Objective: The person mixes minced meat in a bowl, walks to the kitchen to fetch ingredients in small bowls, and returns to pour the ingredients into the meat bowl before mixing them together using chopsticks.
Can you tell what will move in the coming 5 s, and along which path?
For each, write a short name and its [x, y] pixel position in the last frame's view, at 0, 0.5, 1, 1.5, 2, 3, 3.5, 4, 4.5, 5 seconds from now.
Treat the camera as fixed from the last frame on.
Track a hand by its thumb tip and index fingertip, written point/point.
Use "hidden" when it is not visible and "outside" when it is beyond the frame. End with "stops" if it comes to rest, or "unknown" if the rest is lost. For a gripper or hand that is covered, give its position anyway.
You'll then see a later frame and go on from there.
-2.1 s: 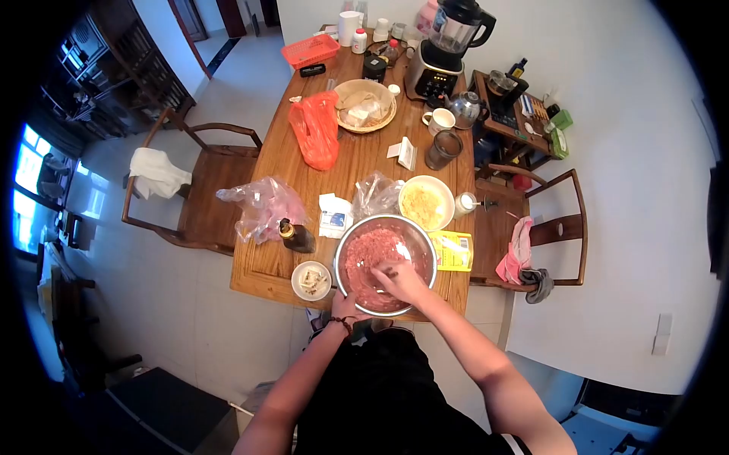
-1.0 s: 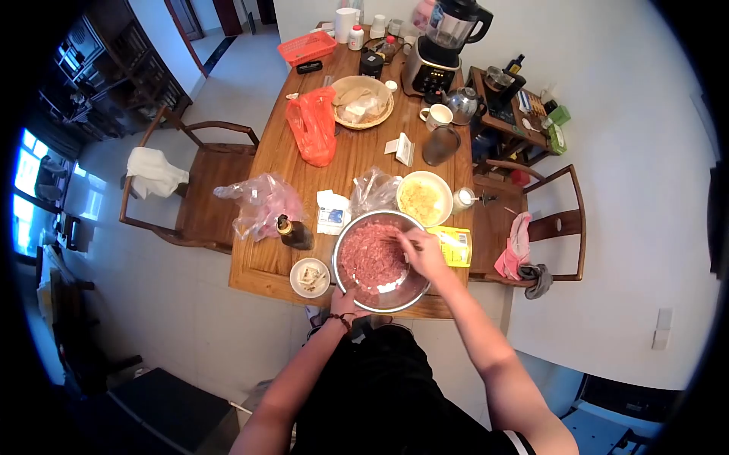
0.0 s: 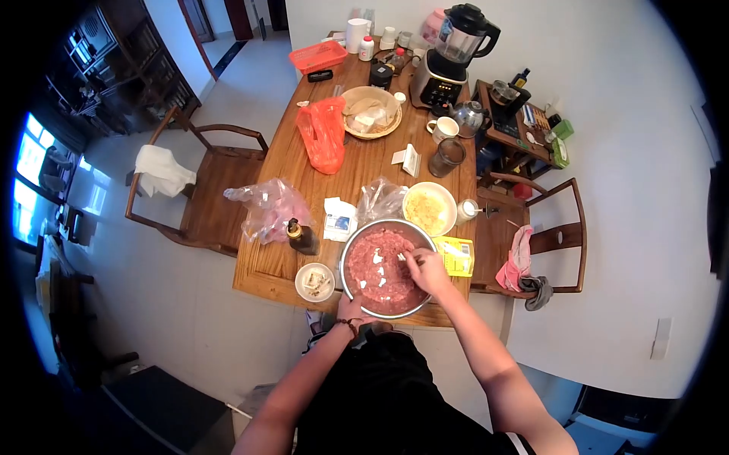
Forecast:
pair of dark chopsticks: [411, 259] [399, 265] [386, 266] [383, 269] [409, 273] [447, 281] [445, 270] [428, 243] [406, 287] [387, 291]
right hand: [408, 254]/[410, 257] [392, 264]/[393, 264] [380, 266]/[380, 266] [376, 268]/[381, 269] [403, 273]/[405, 275] [445, 281]/[444, 278] [439, 270]/[439, 269] [424, 245]/[426, 245] [401, 288]/[400, 285] [382, 292]/[382, 289]

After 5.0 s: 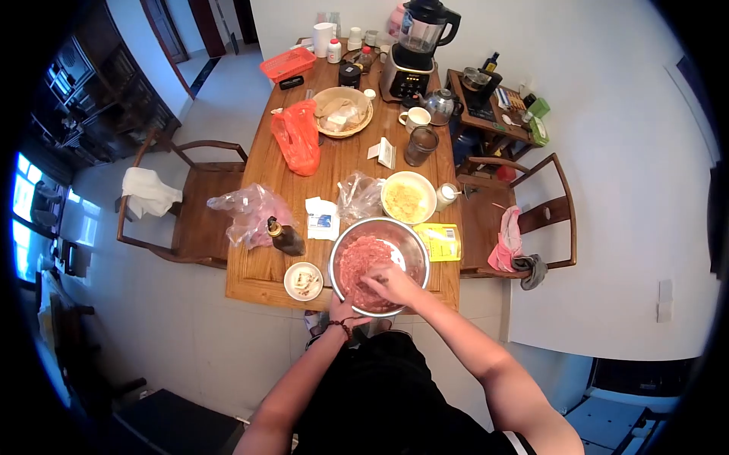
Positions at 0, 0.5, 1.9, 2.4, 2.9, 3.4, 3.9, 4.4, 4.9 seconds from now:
pair of dark chopsticks: [371, 280] [376, 222] [373, 236] [395, 248] [398, 277] [386, 270] [378, 275] [375, 261] [385, 247]
right hand: [366, 281]/[366, 278] [367, 217]/[370, 217] [369, 232]/[368, 233] [388, 245]/[390, 245] [391, 277]/[393, 277] [383, 269]/[383, 270] [375, 276]/[375, 276] [368, 261]/[367, 259] [380, 247]/[378, 244]

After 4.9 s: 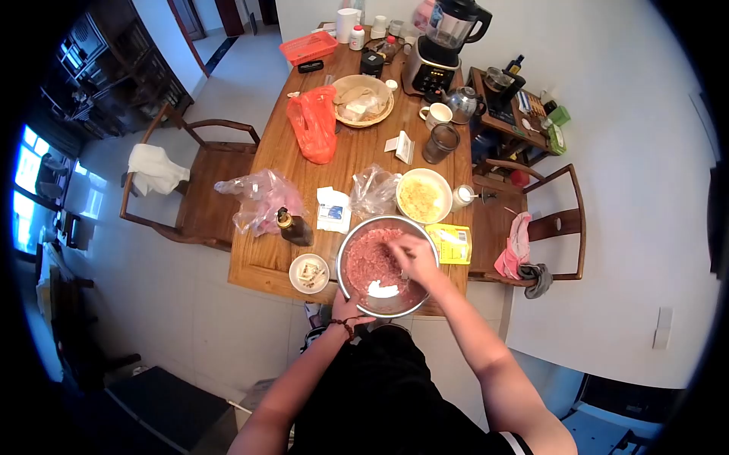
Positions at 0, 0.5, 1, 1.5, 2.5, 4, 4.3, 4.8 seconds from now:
pair of dark chopsticks: [399, 247] [407, 244] [402, 225] [389, 243] [414, 302] [377, 284] [375, 307] [389, 319]
left hand: [359, 293]/[355, 284] [359, 295]/[355, 284] [361, 293]/[356, 283] [360, 293]/[354, 284] [362, 293]/[356, 283] [348, 290]/[347, 290] [346, 304]/[342, 311] [396, 345]/[391, 350]
right hand: [393, 247]/[391, 243] [406, 244]/[405, 243] [397, 222]/[399, 225] [385, 243]/[384, 240] [409, 302]/[411, 303] [376, 292]/[380, 287] [377, 331]/[391, 322] outside

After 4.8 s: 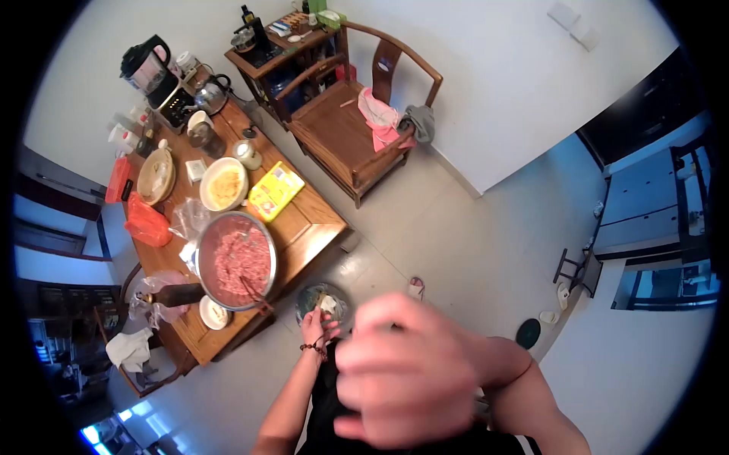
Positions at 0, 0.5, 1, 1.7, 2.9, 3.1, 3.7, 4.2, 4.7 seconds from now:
left hand: [318, 307]/[322, 313] [405, 268]/[404, 279] [488, 196]/[483, 211] [638, 162]/[631, 166] [624, 80]/[627, 88] [612, 68]/[615, 74] [581, 38]/[580, 41] [542, 15]/[541, 17] outside/[497, 1]
right hand: [347, 416]/[371, 408] [654, 228]/[661, 226] [653, 137]/[658, 132] [651, 184]/[651, 178] [634, 93]/[630, 87] [624, 77]/[621, 72] [588, 40]/[585, 38] [550, 12]/[546, 11] outside

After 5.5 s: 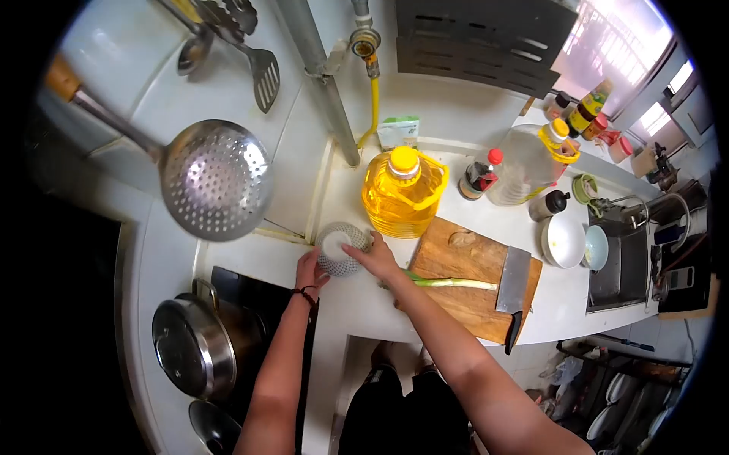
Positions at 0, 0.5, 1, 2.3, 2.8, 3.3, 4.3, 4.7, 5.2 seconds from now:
small white patterned bowl: [341, 248] [340, 247] [342, 256] [346, 267] [420, 311] [563, 413] outside hidden hidden
left hand: [316, 246]/[318, 251] [329, 250]/[319, 245] [331, 260]/[325, 257] [332, 269]/[327, 257] [409, 318]/[399, 293] [569, 419]/[569, 397] outside unknown
right hand: [344, 248]/[375, 229] [344, 246]/[364, 231] [345, 257]/[359, 242] [350, 264]/[365, 249] [435, 321]/[447, 295] [575, 429]/[580, 415] outside unknown

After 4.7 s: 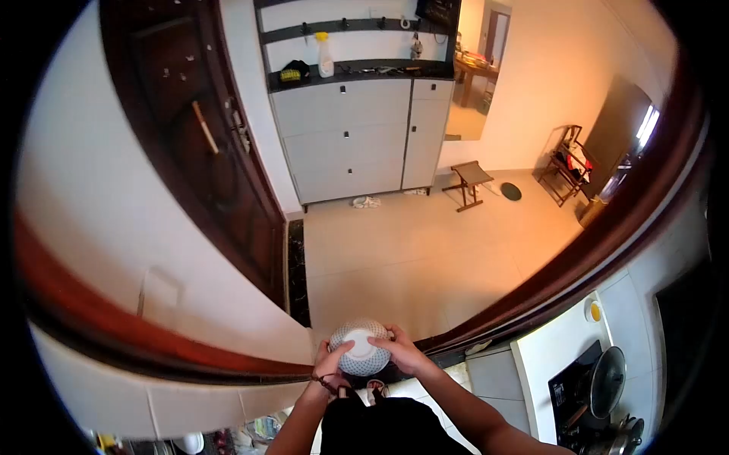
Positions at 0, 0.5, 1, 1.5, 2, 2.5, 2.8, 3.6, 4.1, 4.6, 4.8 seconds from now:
small white patterned bowl: [361, 347] [390, 220] [464, 171] [530, 160] [586, 175] [620, 184] [638, 191] [662, 223] [663, 245] [663, 251] [662, 252]
left hand: [351, 342]/[339, 335] [386, 210]/[379, 216] [463, 163]/[457, 169] [530, 152]/[526, 158] [587, 170]/[583, 175] [622, 179]/[619, 183] [639, 187]/[636, 192] [664, 221]/[663, 224] [665, 245]/[663, 250] [663, 251]/[661, 257] [662, 252]/[660, 257]
right hand: [372, 338]/[378, 326] [402, 207]/[408, 218] [474, 166]/[476, 179] [536, 158]/[537, 169] [592, 172]/[590, 184] [624, 183]/[623, 193] [641, 190]/[641, 198] [664, 224]/[663, 230] [665, 244]/[663, 250] [665, 249]/[662, 254] [664, 250]/[662, 255]

